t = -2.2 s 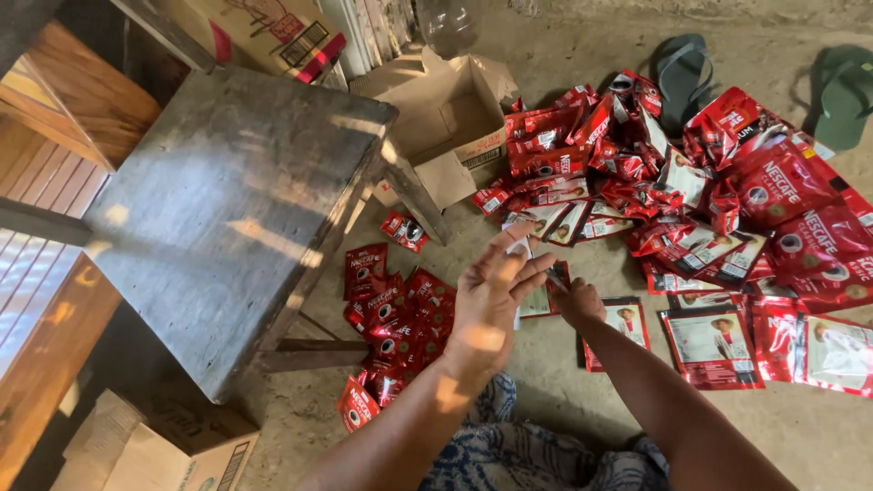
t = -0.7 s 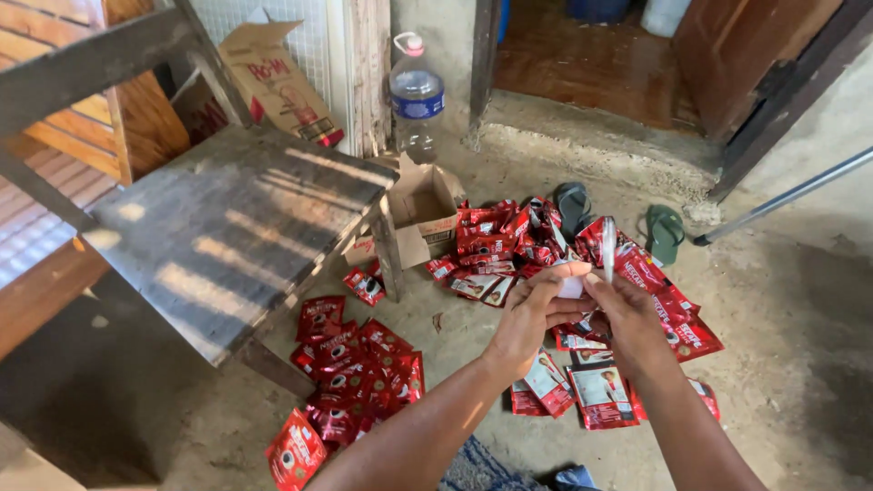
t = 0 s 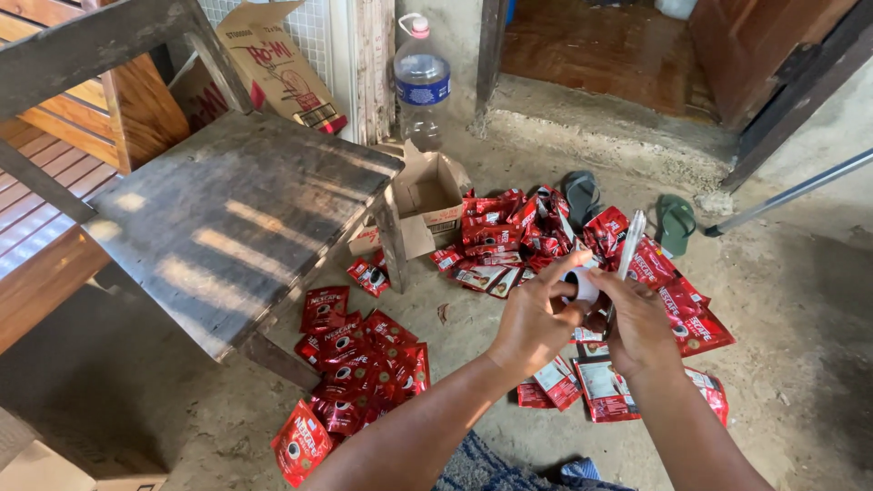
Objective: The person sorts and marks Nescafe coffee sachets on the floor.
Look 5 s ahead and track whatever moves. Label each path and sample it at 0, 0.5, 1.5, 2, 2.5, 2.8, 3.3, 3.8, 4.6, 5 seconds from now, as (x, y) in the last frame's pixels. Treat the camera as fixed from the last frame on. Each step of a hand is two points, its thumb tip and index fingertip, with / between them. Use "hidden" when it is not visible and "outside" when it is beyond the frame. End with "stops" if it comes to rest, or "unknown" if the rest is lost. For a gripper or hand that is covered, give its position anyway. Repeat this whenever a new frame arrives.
clear ballpoint pen: (632, 245) (642, 245) (778, 288) (713, 333) (714, 336) (710, 338) (705, 339) (710, 332) stops
right hand: (601, 276)/(594, 279) (617, 270)/(606, 275) (786, 249)/(708, 263) (631, 272)/(645, 293) (629, 276)/(638, 296) (625, 279)/(638, 300) (630, 278)/(640, 300) (633, 277)/(647, 303) (632, 281)/(647, 304) (631, 276)/(645, 297)

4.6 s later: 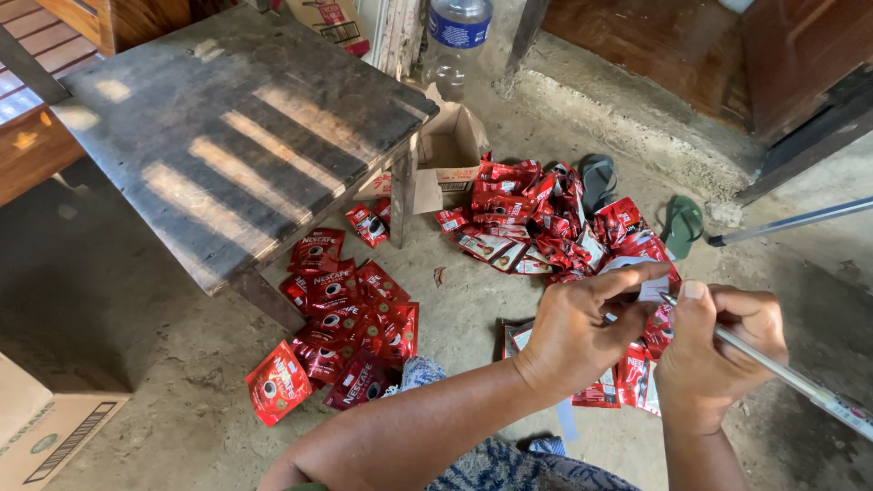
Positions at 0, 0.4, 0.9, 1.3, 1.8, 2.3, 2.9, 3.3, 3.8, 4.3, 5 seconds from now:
clear ballpoint pen: (771, 366) (768, 364) (767, 365) (765, 362) (765, 365) (768, 367) (765, 366) (764, 367) (767, 365) (769, 366) (801, 357)
right hand: (695, 295)/(704, 322) (696, 290)/(705, 315) (696, 296)/(704, 319) (697, 293)/(705, 318) (696, 292)/(706, 315) (709, 291)/(716, 313) (702, 287)/(711, 312) (698, 289)/(707, 314) (705, 291)/(711, 312) (699, 291)/(704, 320) (754, 296)/(746, 312)

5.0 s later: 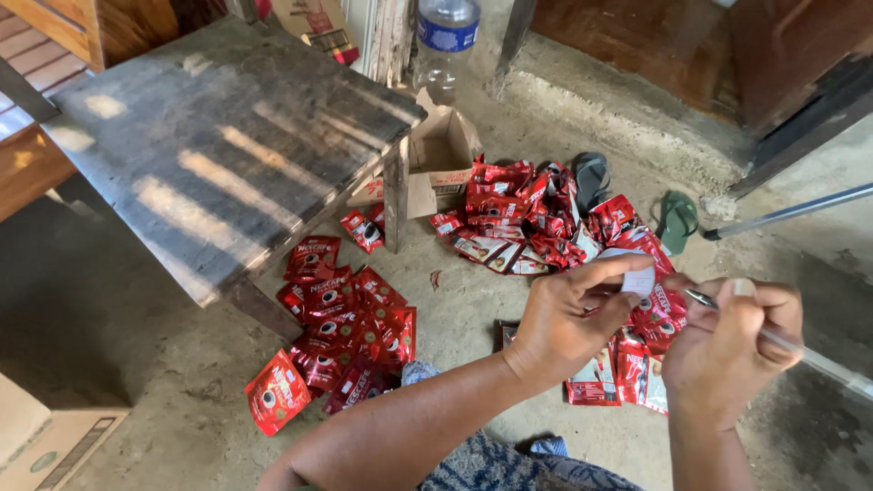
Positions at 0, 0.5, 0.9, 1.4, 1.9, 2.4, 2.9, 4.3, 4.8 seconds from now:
clear ballpoint pen: (784, 344) (693, 328) (644, 362) (626, 365) (623, 363) (620, 359) (615, 350) (622, 353) (614, 357)
roll of white sticker labels: (637, 278) (625, 270) (624, 275) stops
left hand: (630, 301)/(648, 259) (620, 293)/(629, 231) (613, 276)/(631, 232) (608, 275)/(635, 242) (610, 277)/(632, 256) (605, 275)/(631, 254) (604, 271)/(629, 249) (591, 276)/(626, 261) (604, 273)/(626, 256)
right hand: (737, 286)/(730, 302) (643, 301)/(656, 262) (622, 305)/(648, 275) (615, 303)/(641, 280) (618, 303)/(639, 276) (615, 298)/(640, 277) (621, 299)/(634, 274) (615, 300)/(644, 272) (618, 298)/(628, 280)

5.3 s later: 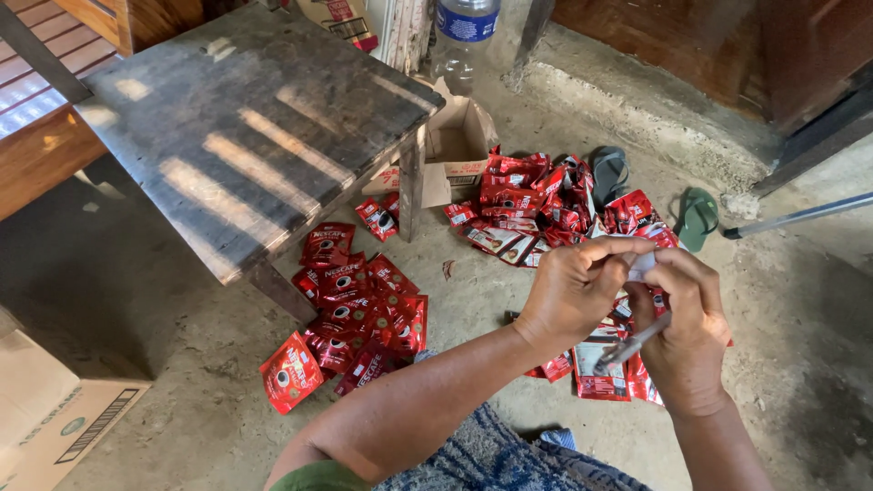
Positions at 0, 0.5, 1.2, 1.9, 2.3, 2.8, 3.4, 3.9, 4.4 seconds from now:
clear ballpoint pen: (633, 342) (653, 350) (645, 337) (636, 338) (638, 334) (724, 304) (741, 292) (704, 287) (649, 271)
roll of white sticker labels: (640, 265) (638, 260) (637, 260) (633, 264) (631, 261) (614, 261) (598, 270) (596, 269) (578, 256)
left hand: (619, 266)/(649, 246) (620, 264)/(644, 241) (616, 268)/(646, 244) (613, 263)/(643, 243) (611, 263)/(639, 241) (612, 267)/(624, 250) (621, 279)/(618, 275) (619, 275)/(619, 270) (573, 254)/(592, 245)
right hand: (634, 286)/(647, 266) (645, 282)/(653, 264) (640, 284)/(648, 269) (637, 286)/(649, 259) (635, 282)/(640, 265) (651, 276)/(649, 268) (658, 279)/(648, 267) (636, 281)/(634, 272) (620, 292)/(615, 294)

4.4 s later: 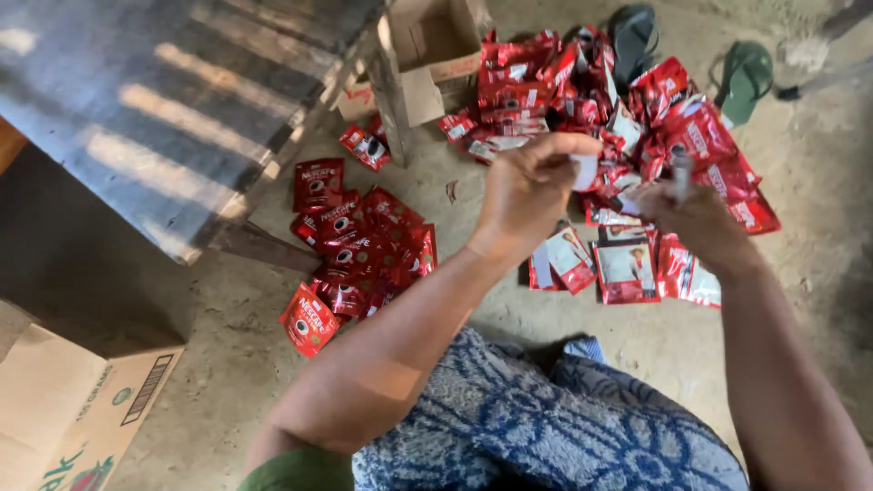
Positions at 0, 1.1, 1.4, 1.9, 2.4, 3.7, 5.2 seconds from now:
clear ballpoint pen: (681, 175) (522, 268) (598, 229) outside (705, 213) (668, 230) (689, 216)
roll of white sticker labels: (582, 170) (507, 145) (507, 155) hidden hidden hidden hidden
red Nescafe Classic sachet: (570, 258) (575, 227) (616, 228) (672, 231) (651, 284) (640, 273) (634, 275)
left hand: (576, 169)/(599, 155) (502, 137)/(517, 128) (510, 150)/(519, 138) (627, 157)/(646, 158) (645, 182)/(626, 218) (650, 201)/(657, 205) (641, 214)/(645, 208)
right hand: (643, 204)/(638, 206) (551, 253)/(552, 245) (626, 226)/(627, 221) (750, 211)/(743, 211) (707, 218)/(697, 189) (669, 213)/(682, 198) (681, 216)/(687, 199)

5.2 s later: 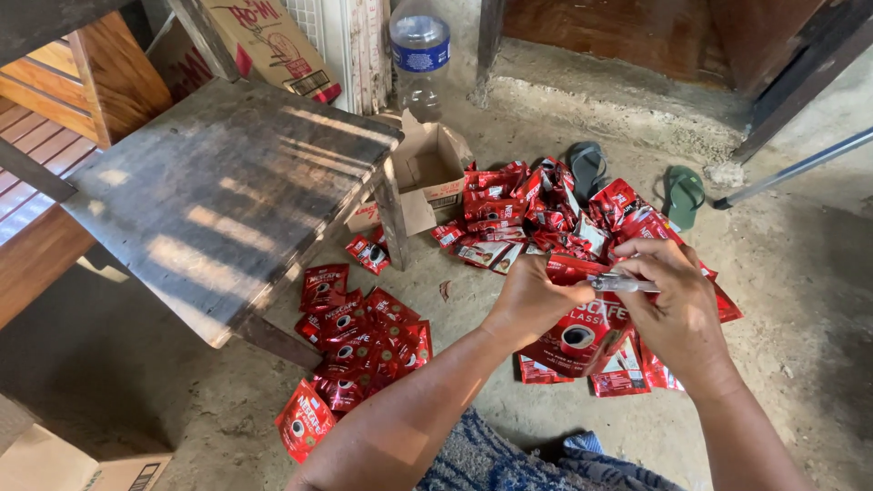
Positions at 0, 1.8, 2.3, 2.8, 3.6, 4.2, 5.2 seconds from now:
clear ballpoint pen: (625, 284) hidden (428, 278) (492, 352) (695, 223) (669, 211) (708, 226)
roll of white sticker labels: hidden (535, 213) hidden hidden (627, 263) (629, 271) (627, 273)
red Nescafe Classic sachet: (580, 325) hidden (397, 325) (377, 351) stops
left hand: (592, 287)/(595, 281) (552, 234)/(555, 219) unknown
right hand: (619, 284)/(620, 271) (543, 328)/(544, 323) (426, 303)/(434, 304) (510, 360)/(522, 364) (656, 244)/(634, 241) (649, 243)/(625, 247) (647, 242)/(647, 249)

